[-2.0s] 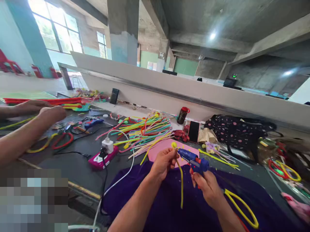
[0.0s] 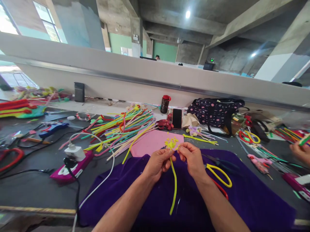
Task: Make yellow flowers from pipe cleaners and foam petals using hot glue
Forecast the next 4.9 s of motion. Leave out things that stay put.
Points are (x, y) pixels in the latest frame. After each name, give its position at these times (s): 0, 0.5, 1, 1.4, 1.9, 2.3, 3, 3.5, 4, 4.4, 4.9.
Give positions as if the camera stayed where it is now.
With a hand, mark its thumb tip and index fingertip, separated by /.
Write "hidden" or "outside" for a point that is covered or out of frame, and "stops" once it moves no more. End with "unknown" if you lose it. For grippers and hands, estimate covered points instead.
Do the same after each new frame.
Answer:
yellow pipe cleaner flower: (175, 179) (176, 179) (175, 179) (173, 179) (171, 181) (170, 180) (166, 177) (171, 176) (170, 176) (170, 175) (168, 173)
left hand: (173, 151)/(174, 159) (174, 151)/(174, 158) (174, 152)/(174, 159) (174, 152)/(173, 158) (174, 152)/(172, 160) (174, 152)/(172, 160) (169, 150)/(172, 154) (170, 150)/(171, 154) (171, 152)/(173, 154) (172, 152)/(173, 153) (166, 149)/(170, 149)
right hand: (179, 148)/(179, 151) (177, 149)/(177, 152) (176, 148)/(175, 150) (175, 148)/(175, 151) (175, 148)/(174, 151) (175, 148)/(174, 151) (179, 147)/(175, 151) (174, 153)/(173, 148) (175, 151)/(172, 148) (175, 151)/(172, 148) (172, 155)/(169, 161)

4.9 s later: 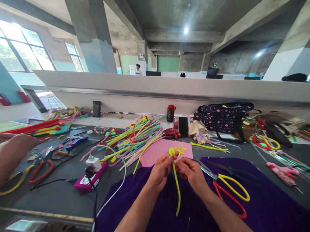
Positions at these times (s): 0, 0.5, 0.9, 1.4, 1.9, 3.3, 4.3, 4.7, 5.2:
yellow pipe cleaner flower: (177, 181) (182, 180) (186, 178) (179, 183) (178, 182) (178, 184) (182, 183) (183, 184) (178, 189)
left hand: (174, 158)/(177, 158) (176, 159)/(178, 160) (175, 158)/(175, 162) (175, 158)/(176, 159) (176, 158)/(176, 161) (180, 162)/(181, 164) (176, 159)/(176, 161) (177, 160)/(176, 163) (170, 160)/(173, 162)
right hand: (179, 163)/(177, 169) (177, 168)/(177, 174) (181, 160)/(180, 165) (175, 166)/(176, 171) (184, 158)/(182, 158) (186, 159)/(184, 161) (188, 161)/(183, 156) (185, 163)/(179, 157) (191, 162)/(187, 158)

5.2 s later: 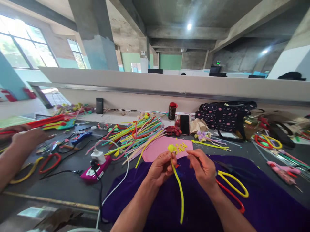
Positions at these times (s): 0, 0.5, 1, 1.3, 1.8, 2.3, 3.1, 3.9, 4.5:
yellow pipe cleaner flower: (179, 182) (177, 177) (180, 178) (180, 177) (182, 181) (182, 175) (189, 177) stops
scissors with red and yellow handles: (219, 179) (218, 174) (219, 175) (220, 175) (223, 163) (197, 154) (185, 168) stops
left hand: (171, 155)/(174, 157) (172, 153)/(174, 155) (176, 154)/(178, 155) (177, 154)/(178, 156) (175, 153)/(177, 155) (174, 152)/(174, 154) (180, 157)/(180, 157) stops
right hand: (191, 157)/(187, 153) (236, 182)/(238, 194) (229, 182)/(228, 180) (228, 176)/(228, 177) (226, 169)/(228, 153) (193, 160)/(192, 143) (185, 175)/(185, 156) (184, 174)/(185, 155) (183, 173)/(185, 155)

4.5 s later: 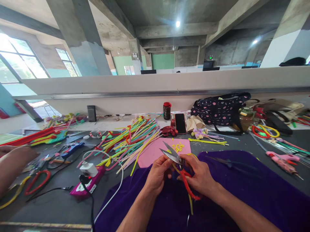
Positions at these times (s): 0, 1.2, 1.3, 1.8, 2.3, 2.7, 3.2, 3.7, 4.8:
yellow pipe cleaner flower: (185, 181) (178, 183) (176, 185) (171, 188) (173, 185) (169, 187) (172, 185) (171, 191) (175, 194)
scissors with red and yellow handles: (182, 169) (193, 161) (192, 160) (188, 167) (187, 168) (187, 168) (186, 165) (185, 167) (180, 174)
left hand: (173, 160)/(174, 161) (168, 157)/(169, 159) (168, 157)/(169, 160) (168, 159)/(169, 162) (168, 159)/(167, 162) (168, 159)/(167, 162) (167, 158)/(167, 161) (168, 159)/(169, 165) (167, 161)/(168, 163)
right hand: (179, 178)/(180, 158) (188, 165)/(186, 152) (188, 165)/(186, 153) (183, 175)/(182, 159) (182, 175)/(181, 160) (182, 175)/(180, 160) (186, 170)/(179, 162) (181, 174)/(179, 164) (179, 184)/(177, 164)

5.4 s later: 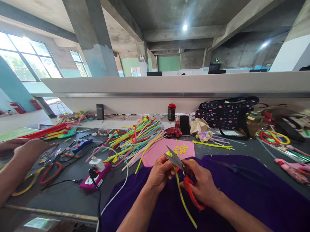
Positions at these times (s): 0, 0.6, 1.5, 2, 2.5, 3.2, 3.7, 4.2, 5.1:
yellow pipe cleaner flower: (180, 191) (182, 189) (185, 190) (186, 187) (185, 187) (183, 190) (189, 192) (193, 188) (192, 189)
scissors with red and yellow handles: (185, 175) (187, 171) (186, 174) (186, 173) (186, 174) (194, 165) (196, 163) (198, 160) (194, 165)
left hand: (174, 161)/(174, 162) (175, 160)/(175, 160) (178, 162)/(177, 162) (178, 162)/(178, 162) (177, 162)/(177, 162) (175, 159)/(176, 163) (183, 164)/(183, 166) (185, 163)/(185, 167) (184, 164)/(183, 169)
right hand: (183, 182)/(183, 163) (185, 180)/(185, 161) (184, 182)/(184, 163) (184, 181)/(184, 162) (185, 181)/(185, 162) (188, 170)/(188, 158) (189, 175)/(187, 159) (190, 170)/(189, 157) (188, 174)/(184, 162)

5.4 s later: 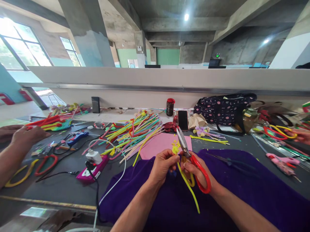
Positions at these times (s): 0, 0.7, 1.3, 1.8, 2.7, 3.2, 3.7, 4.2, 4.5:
yellow pipe cleaner flower: (186, 180) (171, 186) (163, 175) (163, 171) (164, 171) (165, 170) (163, 168) stops
scissors with red and yellow handles: (189, 158) (191, 156) (206, 163) (212, 173) (210, 171) stops
left hand: (178, 156)/(177, 159) (174, 153)/(174, 158) (166, 145)/(167, 147) (164, 141)/(166, 143) (165, 144)/(167, 147) (165, 144)/(167, 146) (164, 143)/(166, 146) stops
right hand: (185, 164)/(182, 154) (185, 162)/(184, 152) (208, 169)/(204, 157) (219, 178)/(208, 166) (192, 146)/(189, 146) (190, 149)/(186, 147) (188, 148)/(183, 147) (186, 142)/(181, 142) (187, 141)/(182, 141)

